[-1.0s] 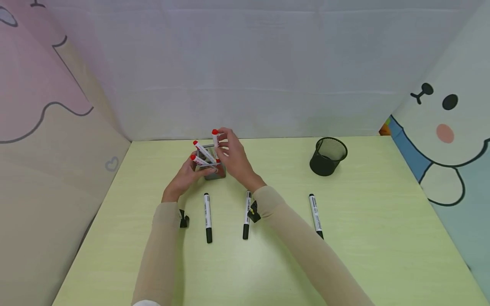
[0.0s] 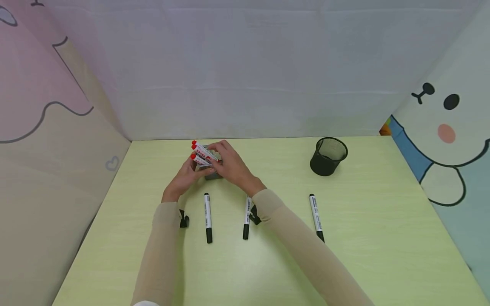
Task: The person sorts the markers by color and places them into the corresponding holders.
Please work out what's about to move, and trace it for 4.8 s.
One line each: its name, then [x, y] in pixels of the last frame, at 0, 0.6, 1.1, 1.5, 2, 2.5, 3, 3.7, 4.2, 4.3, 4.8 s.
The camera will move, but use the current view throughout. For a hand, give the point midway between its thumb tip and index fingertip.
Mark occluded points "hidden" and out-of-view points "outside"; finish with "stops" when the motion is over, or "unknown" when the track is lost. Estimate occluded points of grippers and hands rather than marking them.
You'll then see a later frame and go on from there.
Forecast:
left hand: [209, 159] [206, 160] [199, 159] [196, 161] [194, 169] [195, 181] [197, 191] [201, 199] [201, 206] [201, 207] [204, 208]
right hand: [208, 154] [209, 156] [212, 158] [219, 160] [230, 167] [243, 173] [259, 178] [284, 178] [301, 177] [304, 177] [318, 178]

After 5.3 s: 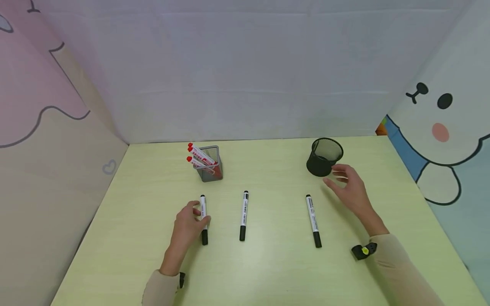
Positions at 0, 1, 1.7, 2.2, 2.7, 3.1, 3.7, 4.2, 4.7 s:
white marker with black cap: [204, 219] [204, 214] [206, 207] [208, 201] [213, 194] [220, 186] [230, 174] [242, 167] [254, 160]
left hand: [203, 210] [203, 205] [205, 200] [207, 195] [213, 189] [219, 181] [231, 171] [243, 165] [254, 157]
right hand: [327, 173] [330, 160] [326, 158] stops

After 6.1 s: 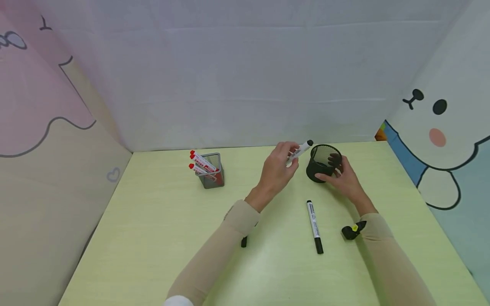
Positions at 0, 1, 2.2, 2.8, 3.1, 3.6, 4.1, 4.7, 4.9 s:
white marker with black cap: [296, 155] [321, 151] [333, 158] [334, 162] [329, 164] stops
left hand: [296, 153] [322, 150] [335, 156] [336, 161] [335, 162] [333, 161] [325, 159] [312, 162] [307, 166]

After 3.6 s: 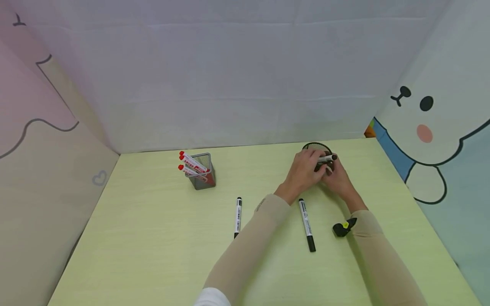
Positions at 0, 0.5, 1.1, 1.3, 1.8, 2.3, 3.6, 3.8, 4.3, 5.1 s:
left hand: [324, 160] [316, 157] [303, 161] [299, 165] [290, 171] [280, 177] [249, 198] [245, 199] [238, 206] [238, 211]

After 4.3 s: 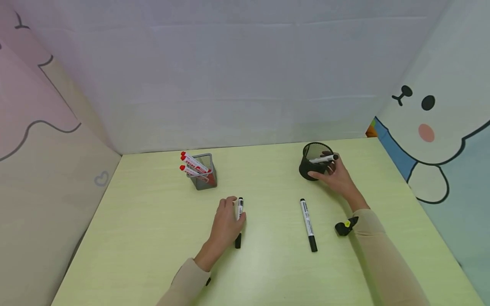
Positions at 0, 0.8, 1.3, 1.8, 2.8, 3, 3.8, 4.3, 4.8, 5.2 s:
white marker with black cap: [239, 223] [239, 223] [240, 222] [242, 216] [253, 199] [256, 196] [266, 182] [274, 175] [283, 164] [291, 158]
left hand: [239, 206] [240, 211] [238, 210] [240, 203] [249, 187] [251, 184] [261, 172] [269, 164] [278, 156] [286, 150]

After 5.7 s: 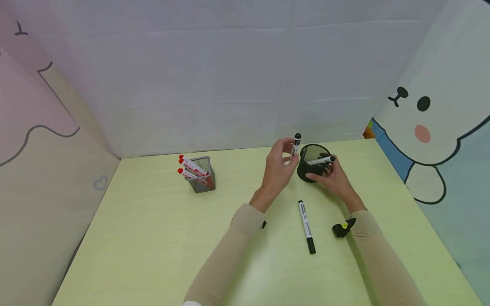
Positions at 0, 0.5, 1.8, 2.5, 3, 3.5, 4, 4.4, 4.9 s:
white marker with black cap: [294, 153] [303, 149] [319, 160] stops
left hand: [296, 147] [307, 144] [324, 157] [325, 162] [324, 163] [319, 162] [312, 169] [307, 174] [301, 185]

